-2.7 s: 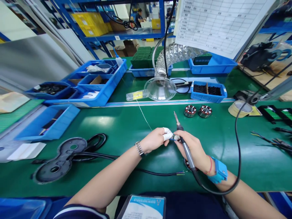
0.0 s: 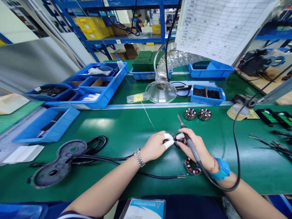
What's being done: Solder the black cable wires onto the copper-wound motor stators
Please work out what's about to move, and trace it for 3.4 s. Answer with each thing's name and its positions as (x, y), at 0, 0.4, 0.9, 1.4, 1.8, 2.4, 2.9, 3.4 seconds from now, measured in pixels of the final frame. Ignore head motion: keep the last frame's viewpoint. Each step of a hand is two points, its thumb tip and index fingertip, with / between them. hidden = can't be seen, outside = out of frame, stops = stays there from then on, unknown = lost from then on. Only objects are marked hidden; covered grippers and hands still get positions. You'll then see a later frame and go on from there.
soldering iron: (190, 143) (194, 141) (215, 152) (213, 151) (213, 151) (216, 150) (244, 145) (257, 135)
right hand: (180, 143)/(178, 132) (183, 139)/(182, 132) (199, 149)/(194, 146) (197, 149)/(192, 145) (197, 149)/(192, 145) (202, 149)/(197, 144) (231, 141)/(227, 136) (245, 125)/(245, 118)

